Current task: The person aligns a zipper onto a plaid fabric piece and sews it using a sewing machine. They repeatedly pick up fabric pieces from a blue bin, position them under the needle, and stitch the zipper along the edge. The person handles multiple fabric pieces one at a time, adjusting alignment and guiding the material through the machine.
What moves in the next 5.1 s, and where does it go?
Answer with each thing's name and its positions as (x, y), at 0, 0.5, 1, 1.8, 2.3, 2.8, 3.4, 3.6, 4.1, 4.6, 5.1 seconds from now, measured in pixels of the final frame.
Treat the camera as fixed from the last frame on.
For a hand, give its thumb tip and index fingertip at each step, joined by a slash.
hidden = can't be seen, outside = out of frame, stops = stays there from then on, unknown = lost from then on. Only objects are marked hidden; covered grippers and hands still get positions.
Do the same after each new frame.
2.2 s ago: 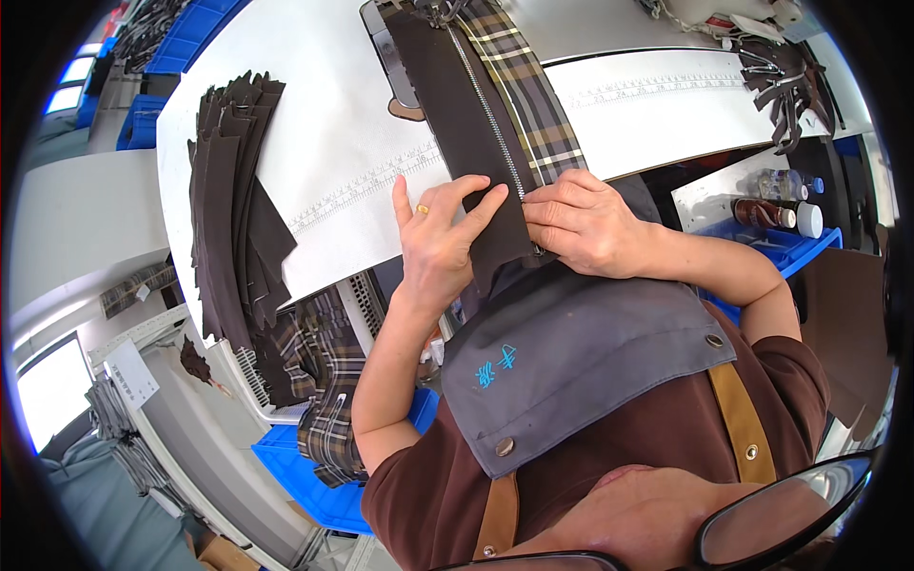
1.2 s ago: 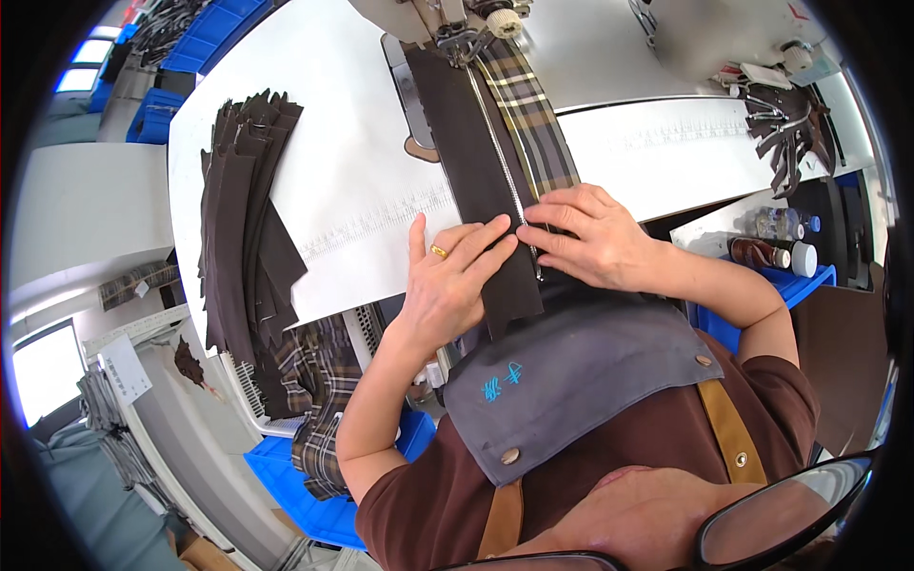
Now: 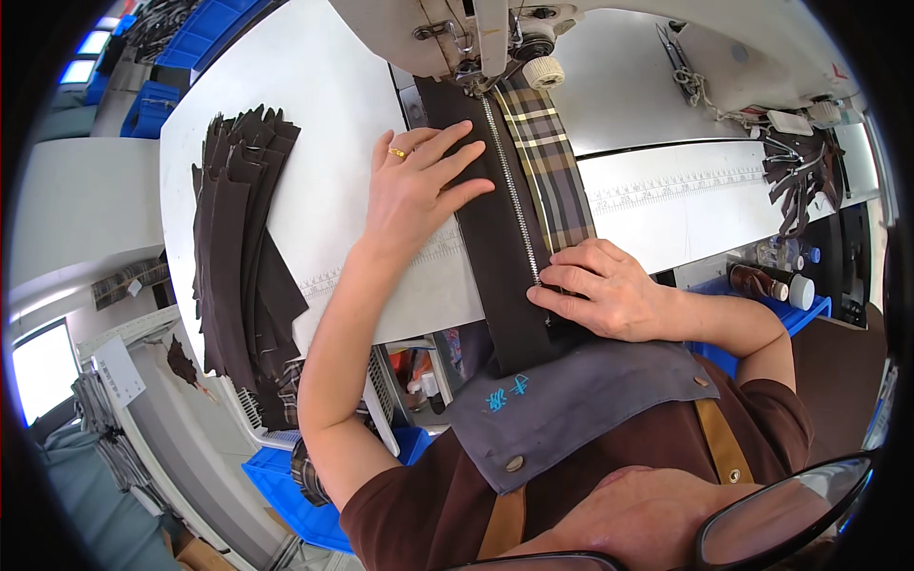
plaid fabric panel with zipper and dark trim: (526, 211) (524, 201) (518, 182) (516, 198) (511, 186) (512, 184) (505, 168) (506, 169) (507, 176) (508, 178) (496, 145)
left hand: (478, 182)/(474, 146) (476, 171)/(469, 131) (481, 172)/(475, 133) (485, 168)/(477, 133) (464, 147)/(480, 125) (464, 146)/(477, 124) (459, 128)/(471, 106) (466, 128)/(474, 105) (471, 131)/(473, 107) (467, 120)/(468, 105) (463, 107)/(460, 97)
right hand: (569, 305)/(540, 289) (565, 292)/(538, 274) (540, 267)/(530, 233) (512, 157)/(498, 134) (536, 150)/(497, 132) (528, 138)/(506, 130) (541, 87)/(528, 89) (504, 79)/(500, 96) (509, 130)/(503, 111) (494, 117)/(498, 108) (504, 212)/(496, 187)

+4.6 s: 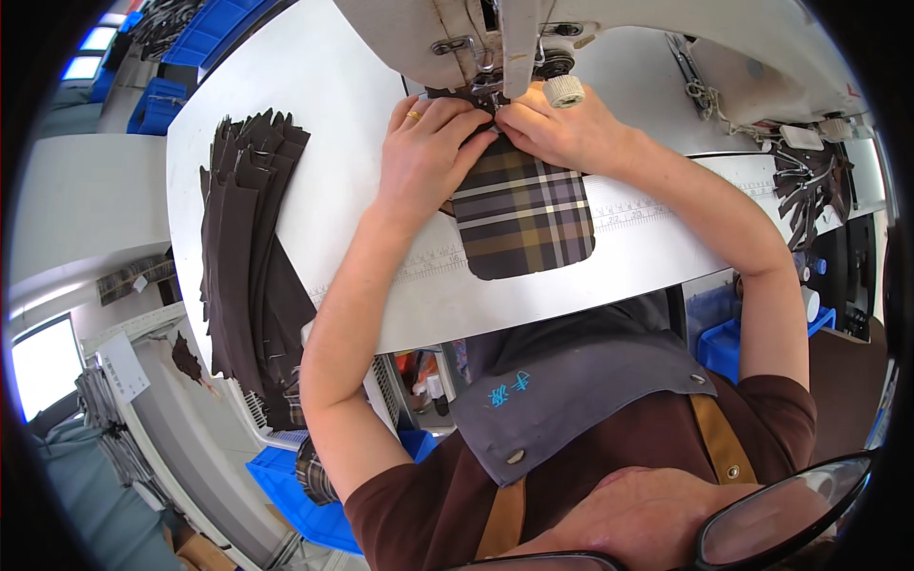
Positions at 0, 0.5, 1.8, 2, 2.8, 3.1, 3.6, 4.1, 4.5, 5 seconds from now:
plaid fabric panel with zipper and dark trim: (520, 188) (509, 155) (496, 185) (518, 190) (517, 183) (513, 176) (513, 170) (513, 177) (502, 153) (369, 86)
left hand: (480, 129)/(481, 113) (476, 114)/(472, 104) (472, 134)/(483, 120) (466, 136)/(482, 121) (465, 136)/(485, 123) (460, 124)/(478, 114) (458, 116)/(475, 108) (459, 128)/(479, 116) (384, 33)/(372, 25) (245, 48)/(240, 48)
right hand: (506, 126)/(511, 117) (516, 223)/(508, 198) (532, 191)/(510, 170) (532, 140)/(505, 125) (537, 139)/(508, 122) (533, 132)/(503, 113) (527, 124)/(501, 108) (534, 136)/(508, 118) (545, 129)/(526, 102) (565, 112)/(549, 84)

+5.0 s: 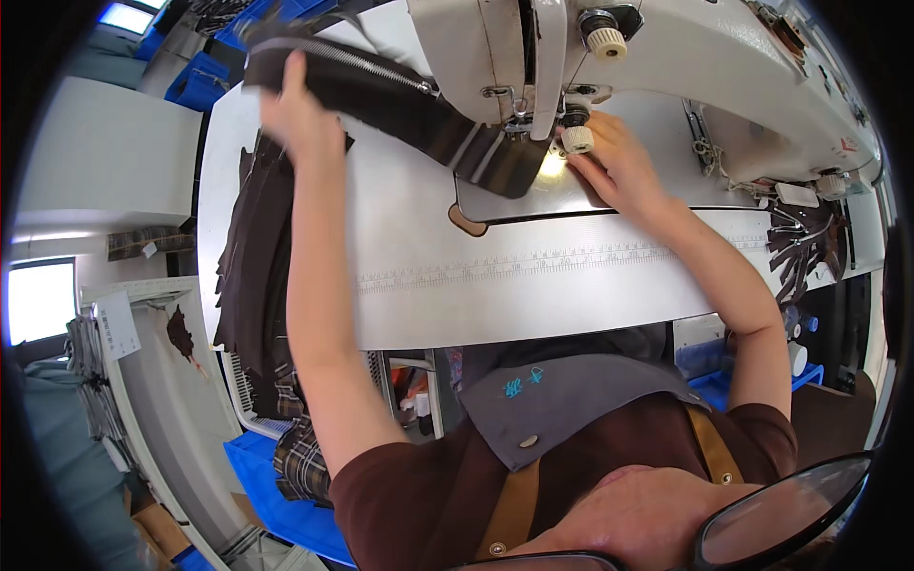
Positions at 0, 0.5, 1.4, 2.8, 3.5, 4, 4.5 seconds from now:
plaid fabric panel with zipper and dark trim: (407, 111) (496, 252) (529, 254) stops
left hand: (299, 53)/(294, 53) (499, 437)/(511, 402) (554, 354)/(566, 302) (492, 153)/(485, 141) (498, 183)/(501, 164) stops
right hand: (577, 158)/(566, 131) (549, 156)/(548, 105) (535, 224)/(532, 212) (547, 188)/(534, 175) (541, 184)/(531, 170) (545, 183)/(535, 172) (542, 186)/(537, 174)

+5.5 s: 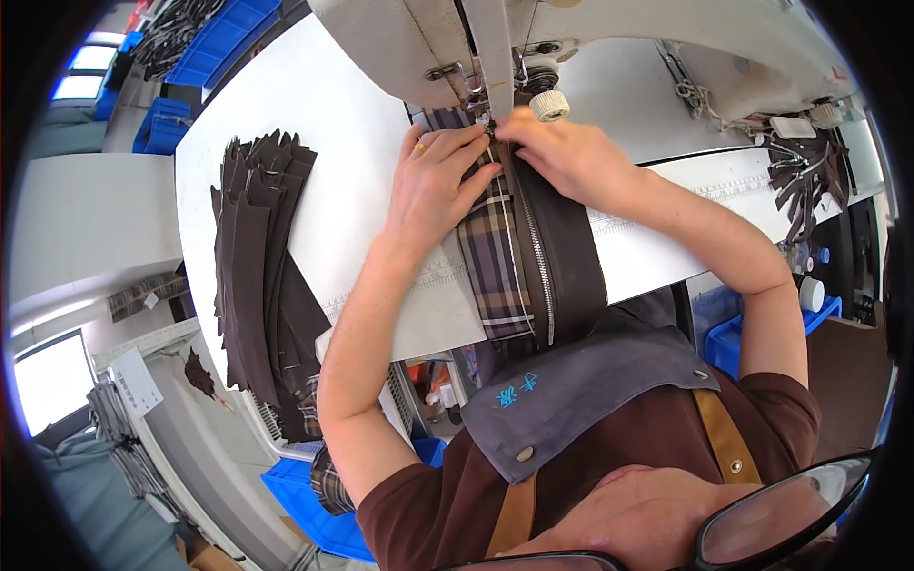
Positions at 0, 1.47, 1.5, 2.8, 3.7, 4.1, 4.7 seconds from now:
plaid fabric panel with zipper and dark trim: (530, 231) (525, 210) (524, 210) (522, 224) (538, 247) (536, 242) (532, 241)
dark brown fabric strip: hidden hidden hidden (324, 333) (486, 263) (484, 257) (476, 255)
left hand: (491, 169)/(485, 141) (364, 218)/(350, 197) (315, 222)/(301, 206) (375, 296)/(370, 295) (463, 191)/(477, 156) (464, 170)/(482, 139) (467, 173)/(480, 137)
right hand: (525, 154)/(519, 136) (529, 168)/(511, 144) (529, 168)/(511, 144) (523, 167)/(501, 146) (517, 177)/(502, 149) (517, 178)/(507, 149) (518, 186)/(505, 156)

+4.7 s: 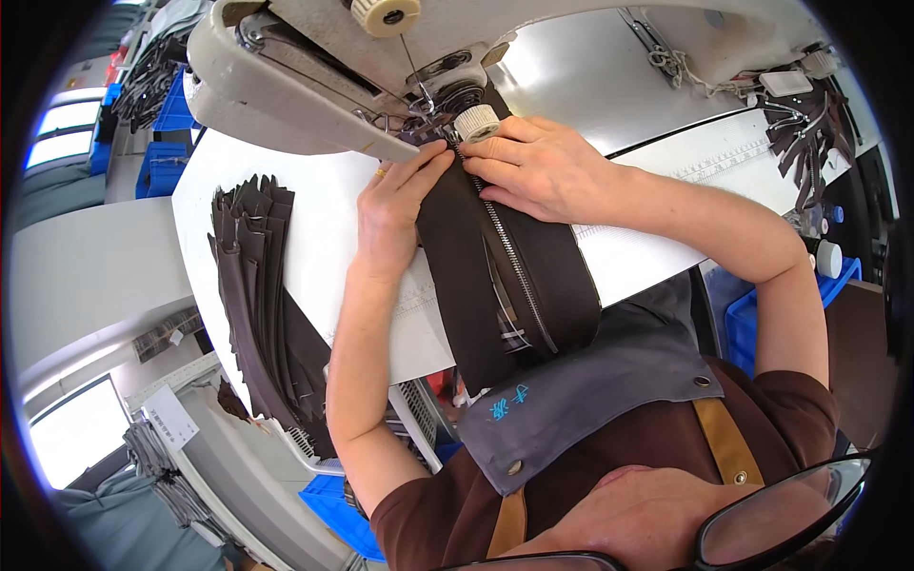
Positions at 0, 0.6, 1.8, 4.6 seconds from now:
left hand: (441, 189)/(447, 150) (447, 192)/(463, 151) (448, 198)/(458, 158) (470, 199)/(459, 151)
right hand: (495, 193)/(475, 165) (491, 132)/(474, 132) (501, 170)/(486, 130) unknown

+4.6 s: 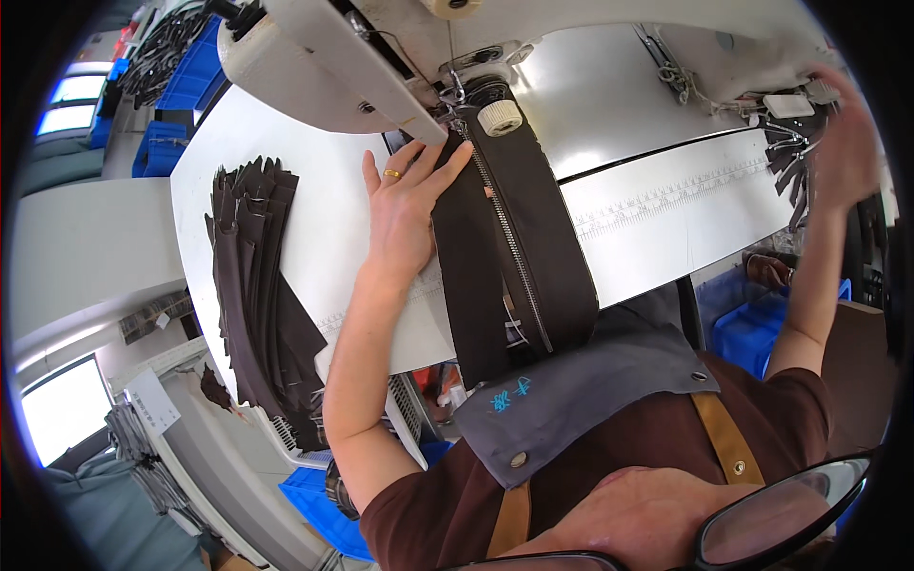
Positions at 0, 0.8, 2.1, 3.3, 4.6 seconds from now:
plaid fabric panel with zipper and dark trim: (520, 233) (520, 237) (523, 238) (524, 236) (533, 251)
dark brown fabric strip: (470, 264) (474, 263) (475, 259) (466, 256) (491, 257)
left hand: (474, 196)/(467, 148) (453, 191)/(471, 144) (448, 197)/(465, 169) (440, 174)/(462, 159) (500, 319)/(507, 291)
right hand: (833, 101)/(817, 57) (485, 105)/(492, 107) (471, 128)/(473, 113) (474, 118)/(483, 102) (606, 305)/(566, 293)

